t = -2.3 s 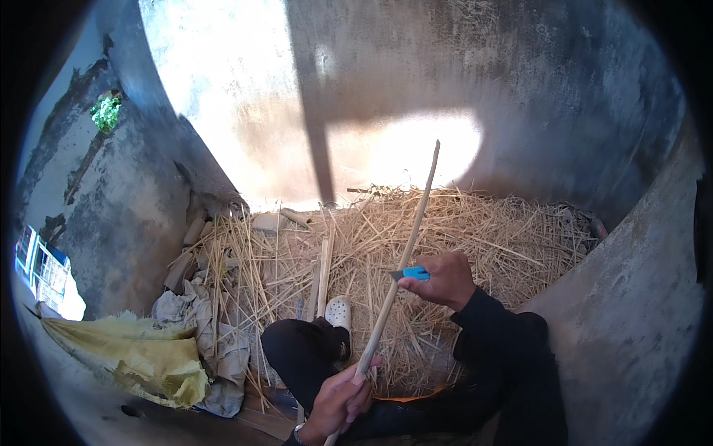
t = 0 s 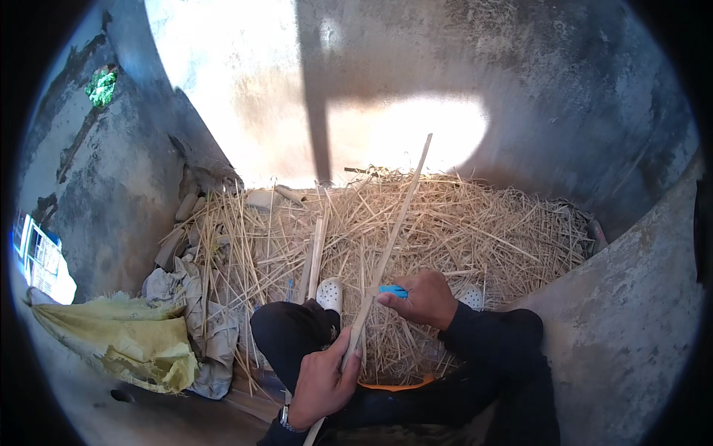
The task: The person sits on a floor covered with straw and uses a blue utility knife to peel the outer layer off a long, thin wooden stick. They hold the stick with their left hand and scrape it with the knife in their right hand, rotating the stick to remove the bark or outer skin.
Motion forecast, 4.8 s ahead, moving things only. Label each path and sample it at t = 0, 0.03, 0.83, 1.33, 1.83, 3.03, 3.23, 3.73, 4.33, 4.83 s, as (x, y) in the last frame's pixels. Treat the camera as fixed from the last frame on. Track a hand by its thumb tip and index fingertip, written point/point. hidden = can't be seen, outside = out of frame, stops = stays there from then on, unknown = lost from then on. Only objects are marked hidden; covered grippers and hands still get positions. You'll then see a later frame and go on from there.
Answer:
long thin wooden stick: (372, 289) (372, 291) (369, 290) (368, 293) (368, 295) (373, 296) (370, 303) (381, 302) (415, 312) (370, 287)
blue utility knife: (391, 291) (389, 292) (389, 297) (385, 304) (395, 280) (394, 287) (411, 250) (409, 268) (512, 199) (379, 318)
left hand: (359, 353)/(355, 325) (358, 354)/(355, 326) (358, 352)/(354, 328) (355, 352)/(353, 330) (357, 355)/(352, 334) (357, 357)/(354, 336) (359, 362)/(354, 340) (356, 380)/(354, 357) (353, 411)/(365, 400) (343, 338)/(351, 356)
right hand: (374, 313)/(399, 307) (373, 316)/(399, 310) (376, 309)/(406, 299) (370, 321)/(402, 307) (377, 293)/(401, 292) (381, 294)/(403, 292) (392, 267)/(415, 274) (405, 258)/(424, 264) (503, 183)/(509, 207) (372, 320)/(401, 304)

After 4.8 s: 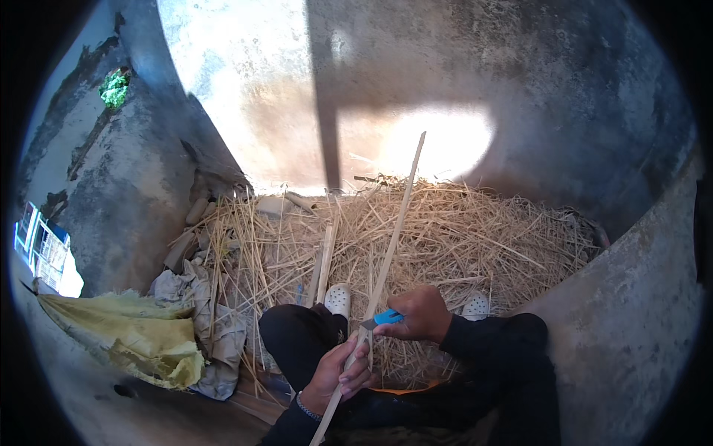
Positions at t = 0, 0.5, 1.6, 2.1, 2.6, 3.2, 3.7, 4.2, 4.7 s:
long thin wooden stick: (379, 288) (387, 293) (389, 295) (420, 310) (372, 285) (382, 292) (385, 296) (380, 290) (386, 286)
blue utility knife: (387, 318) (402, 301) (419, 258) (476, 198) (423, 255) (410, 271) (413, 253) (403, 284) (399, 300)
left hand: (351, 336)/(359, 353) (359, 344)/(358, 362) (360, 353)/(360, 373) (364, 386)/(368, 407) (341, 348)/(347, 371) (353, 346)/(361, 370) (359, 353)/(364, 378) (353, 348)/(359, 372) (354, 349)/(362, 373)
right hand: (380, 320)/(408, 305) (386, 316)/(415, 305) (408, 268)/(434, 270) (470, 197)/(480, 211) (419, 260)/(435, 262) (393, 293)/(417, 289) (412, 260)/(434, 264) (398, 277)/(423, 275) (392, 302)/(420, 298)

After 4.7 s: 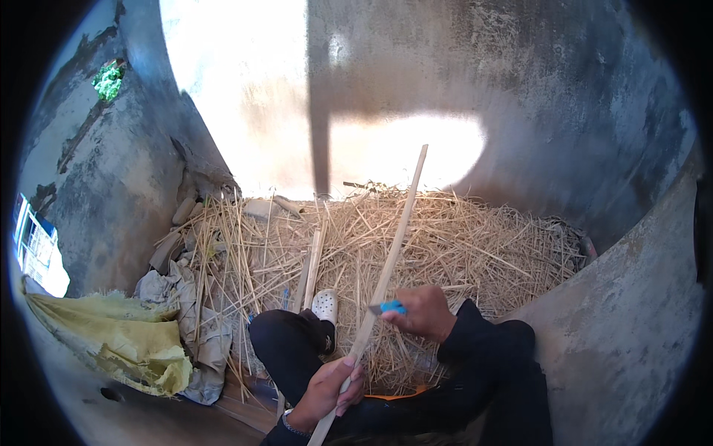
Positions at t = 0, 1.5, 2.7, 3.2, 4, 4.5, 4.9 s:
long thin wooden stick: (379, 294) (426, 316) (386, 290) (389, 293) (378, 293) (387, 287) (385, 291)
blue utility knife: (390, 308) (488, 200) (419, 254) (427, 241) (439, 241) (399, 293) (410, 265)
left hand: (348, 357)/(355, 381) (371, 399)/(371, 421) (357, 355)/(362, 375) (361, 362)/(365, 382) (351, 360)/(356, 379) (355, 355)/(358, 378) (349, 359)/(351, 381)
right hand: (384, 311)/(411, 306) (484, 190)/(489, 207) (402, 269)/(429, 267) (419, 244)/(446, 246) (432, 247)/(449, 254) (396, 282)/(422, 280) (397, 276)/(419, 274)

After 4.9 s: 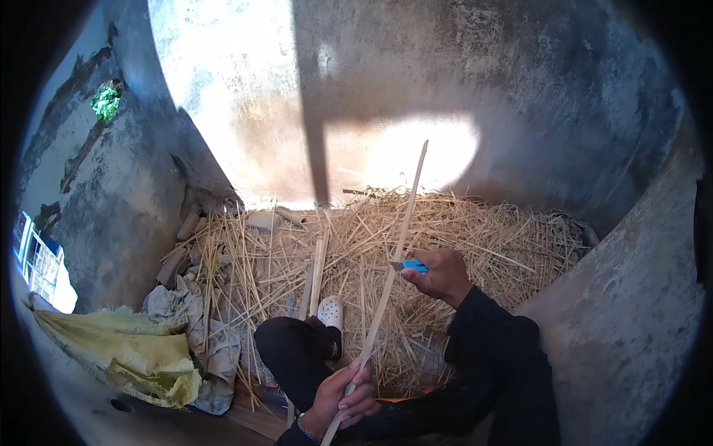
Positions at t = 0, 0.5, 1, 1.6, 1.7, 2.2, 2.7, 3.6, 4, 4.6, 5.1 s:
long thin wooden stick: (387, 292) (404, 301) (424, 314) (383, 286) (375, 286) (407, 295) (415, 305) (392, 291) (417, 304) (445, 318) (379, 292)
blue utility knife: (412, 265) (441, 230) (481, 201) (415, 268) (395, 313) (444, 231) (468, 207) (422, 259) (462, 218) (519, 202) (398, 298)
left hand: (353, 359)/(356, 381) (364, 374)/(364, 395) (375, 391)/(381, 407) (355, 348)/(362, 369) (350, 346)/(359, 368) (369, 360)/(374, 382) (375, 370)/(378, 392) (364, 358)/(369, 379) (374, 377)/(377, 398) (382, 401)/(381, 418) (356, 355)/(363, 374)
right hand: (399, 277)/(422, 274) (432, 232)/(451, 236) (475, 193)/(487, 203) (407, 274)/(429, 274) (388, 318)/(416, 304) (424, 245)/(443, 253) (442, 214)/(456, 230) (408, 270)/(436, 265) (442, 230)/(460, 237) (508, 191)/(513, 213) (389, 308)/(419, 293)

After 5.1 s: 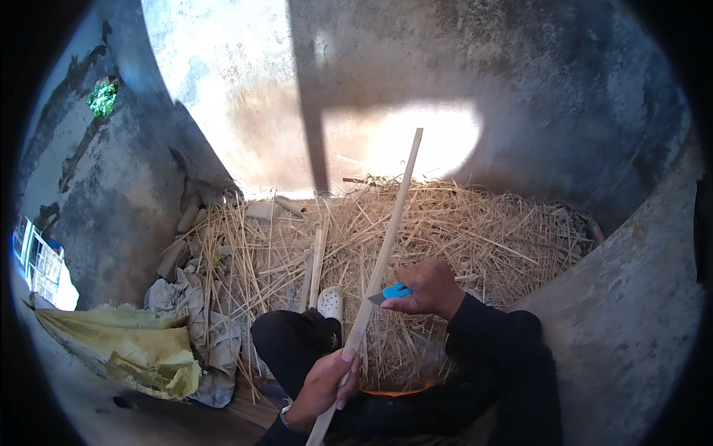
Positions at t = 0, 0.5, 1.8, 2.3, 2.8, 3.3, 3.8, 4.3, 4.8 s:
long thin wooden stick: (373, 287) (373, 291) (380, 285) (425, 304) (376, 288) (380, 288) (390, 294) (397, 296) (387, 286)
blue utility knife: (393, 292) (408, 257) (416, 238) (502, 191) (402, 275) (413, 254) (437, 220) (505, 202) (421, 243)
left hand: (349, 352)/(357, 371) (353, 353)/(358, 371) (358, 348)/(362, 366) (368, 393)/(368, 408) (349, 368)/(356, 381) (359, 371)/(360, 381) (371, 381)/(370, 381) (363, 379)/(365, 394) (350, 362)/(359, 384)
right hand: (384, 303)/(415, 286) (394, 266)/(424, 261) (404, 245)/(433, 242) (488, 179)/(496, 200) (387, 291)/(419, 280) (399, 263)/(429, 262) (426, 222)/(450, 224) (494, 186)/(502, 212) (401, 261)/(429, 262)

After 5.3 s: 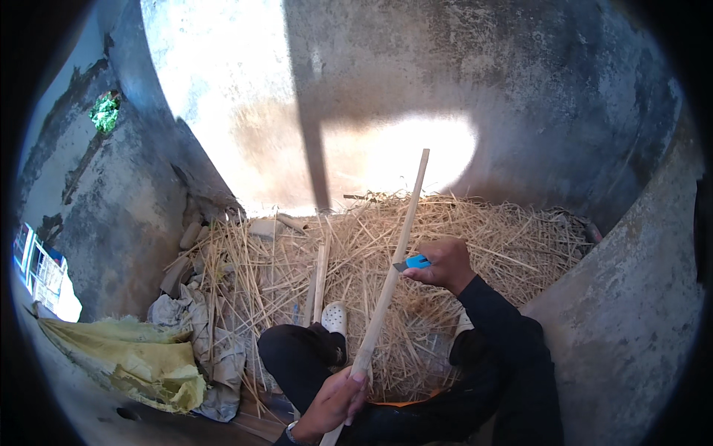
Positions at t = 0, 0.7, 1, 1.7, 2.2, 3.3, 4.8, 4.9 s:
long thin wooden stick: (384, 299) (420, 316) (399, 306) (379, 302) (398, 312) (380, 304) (393, 320) (400, 319)
blue utility knife: (416, 262) (475, 201) (510, 209) (398, 298) (442, 230) (396, 303) (444, 227) (459, 210)
left hand: (361, 372)/(364, 387) (378, 405)/(381, 419) (367, 393)/(369, 408) (353, 374)/(367, 381) (366, 386)/(380, 396) (352, 378)/(364, 364) (365, 406)/(367, 386) (368, 413)/(369, 391)
right hand: (401, 272)/(431, 263) (469, 195)/(483, 210) (499, 195)/(507, 219) (387, 300)/(418, 291) (429, 230)/(451, 238) (389, 303)/(418, 293) (434, 223)/(453, 236) (450, 208)/(467, 224)

